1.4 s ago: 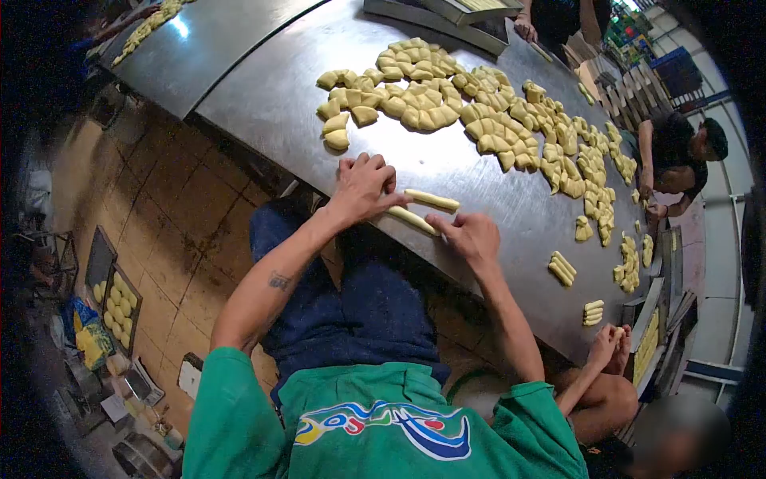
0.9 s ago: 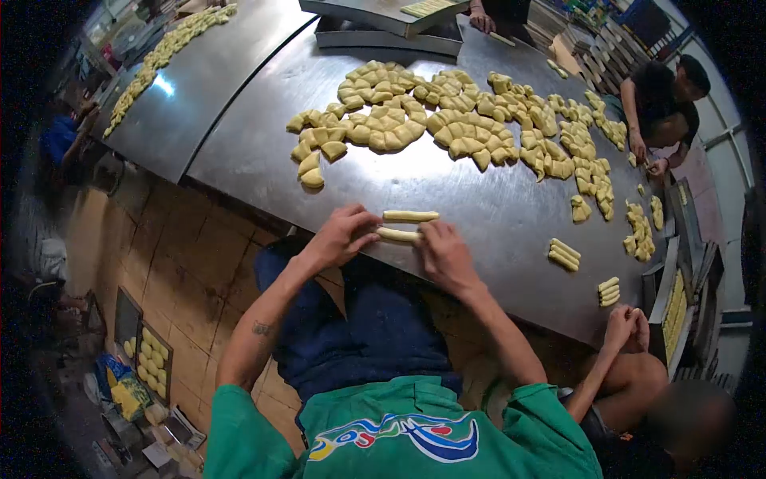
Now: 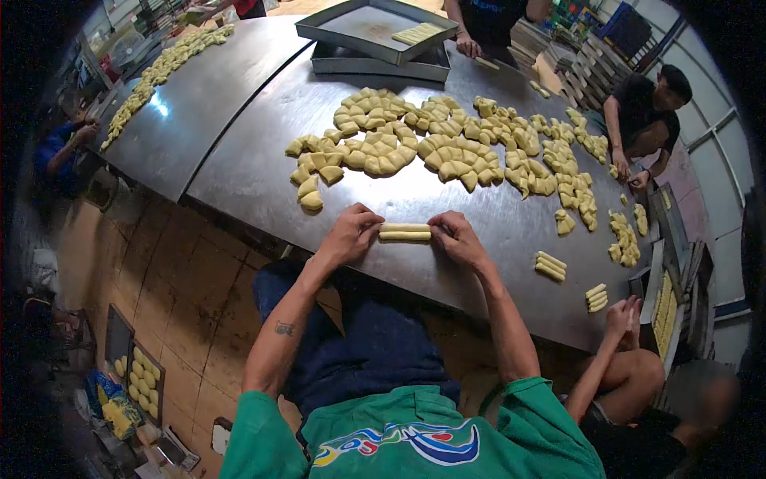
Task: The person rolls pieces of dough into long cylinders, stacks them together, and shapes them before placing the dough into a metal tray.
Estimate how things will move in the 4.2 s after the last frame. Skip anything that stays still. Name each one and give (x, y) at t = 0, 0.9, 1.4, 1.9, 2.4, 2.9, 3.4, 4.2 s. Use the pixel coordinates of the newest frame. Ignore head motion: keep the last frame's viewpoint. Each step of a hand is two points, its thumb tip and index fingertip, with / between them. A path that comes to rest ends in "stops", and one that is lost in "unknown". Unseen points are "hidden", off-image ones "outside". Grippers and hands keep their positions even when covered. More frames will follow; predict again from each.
small piece of dough: hidden (548, 181) (543, 173) (456, 233) (366, 249) (392, 283) (388, 272) (384, 273)
left hand: (382, 229)/(381, 218) (390, 223)/(392, 218) (389, 219)/(385, 213) (410, 220)/(413, 219) (376, 249)/(376, 242) (396, 273)/(397, 269) (395, 268)/(380, 262) (395, 274)/(376, 260)
right hand: (431, 232)/(431, 225) (445, 229)/(447, 224) (528, 176)/(536, 181) (460, 220)/(447, 214) (391, 250)/(388, 244) (407, 266)/(409, 267) (403, 264)/(416, 266) (404, 272)/(431, 273)

